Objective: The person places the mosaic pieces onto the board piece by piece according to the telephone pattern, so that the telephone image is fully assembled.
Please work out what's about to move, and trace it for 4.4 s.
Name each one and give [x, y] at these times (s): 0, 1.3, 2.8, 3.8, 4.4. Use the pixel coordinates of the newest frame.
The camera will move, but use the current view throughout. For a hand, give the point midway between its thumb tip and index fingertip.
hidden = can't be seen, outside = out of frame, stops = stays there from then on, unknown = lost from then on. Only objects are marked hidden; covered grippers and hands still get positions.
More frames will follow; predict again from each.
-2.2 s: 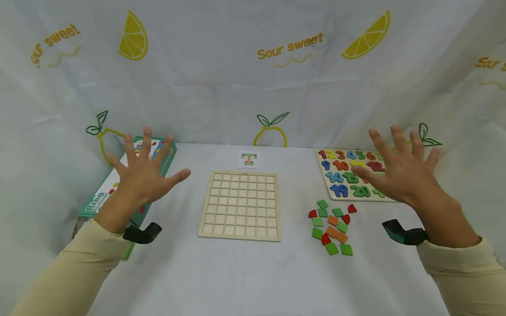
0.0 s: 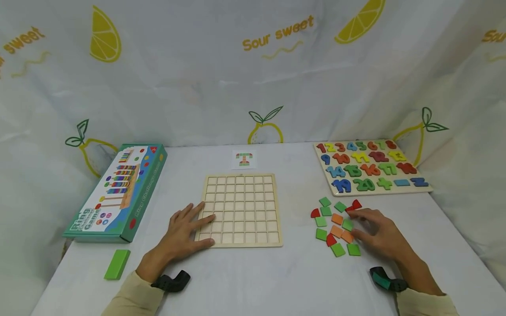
green square tile: [347, 225] [339, 201] [259, 195] stops
right hand: [355, 224] [347, 203] [266, 195] [307, 178] [358, 190]

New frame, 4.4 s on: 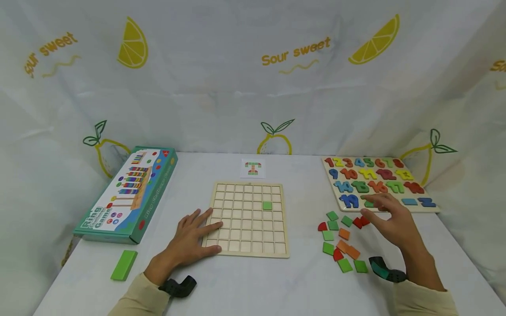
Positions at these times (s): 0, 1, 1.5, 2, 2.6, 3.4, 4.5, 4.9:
red quarter-circle tile: [357, 223] [360, 222] [351, 204] [313, 188] [276, 189] [267, 196] stops
right hand: [368, 204] [363, 222] [355, 205] [317, 191] [279, 191] [269, 197] [309, 181] [347, 193]

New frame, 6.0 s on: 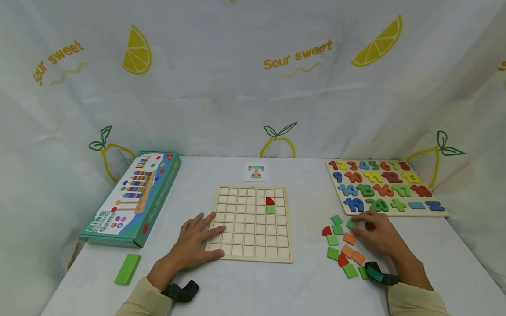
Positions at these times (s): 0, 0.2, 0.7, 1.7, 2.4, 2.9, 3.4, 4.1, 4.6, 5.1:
green square tile: [351, 224] [351, 224] [353, 212] [303, 186] [266, 190] [261, 199] stops
right hand: [357, 226] [357, 227] [360, 217] [310, 190] [271, 192] [265, 200] [265, 201] [295, 184] [334, 194] [347, 205]

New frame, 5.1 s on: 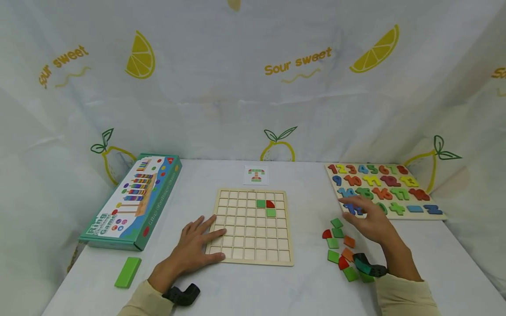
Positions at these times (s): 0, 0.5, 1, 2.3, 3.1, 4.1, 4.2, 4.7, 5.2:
green square tile: [337, 223] [337, 223] [336, 222] [326, 190] [270, 186] [251, 203] stops
right hand: [347, 208] [347, 219] [343, 225] [334, 193] [277, 187] [257, 203] [257, 203] [261, 196] [293, 185]

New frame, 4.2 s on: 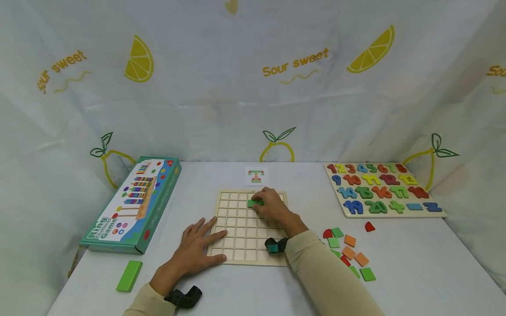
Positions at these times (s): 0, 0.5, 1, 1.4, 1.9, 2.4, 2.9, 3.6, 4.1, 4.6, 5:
green square tile: [338, 233] [338, 233] [338, 233] [338, 233] [338, 233] [338, 233] [337, 229] [339, 209] [318, 189] [283, 182] [262, 183]
right hand: [257, 203] [261, 197] [293, 185] [326, 197] [344, 215] [342, 230] [343, 233] [344, 212] [325, 193] [288, 183] [267, 185]

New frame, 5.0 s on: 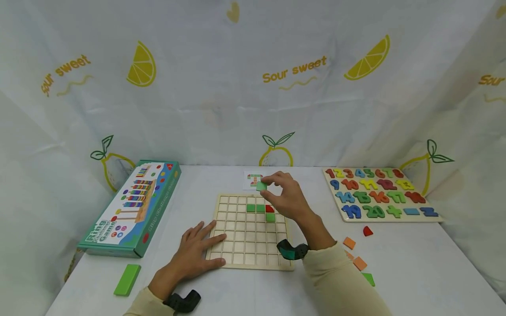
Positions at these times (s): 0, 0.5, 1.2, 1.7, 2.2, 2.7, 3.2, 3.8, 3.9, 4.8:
green square tile: [262, 186] [245, 197] [242, 207] stops
red quarter-circle tile: [326, 238] [326, 238] [326, 238] [326, 238] [326, 238] [326, 238] [326, 238] [326, 238] [326, 238] [321, 229]
right hand: [267, 188] [249, 198] [246, 207] [246, 204] [260, 190] [294, 193] [324, 215] [327, 237] [327, 237] [326, 230]

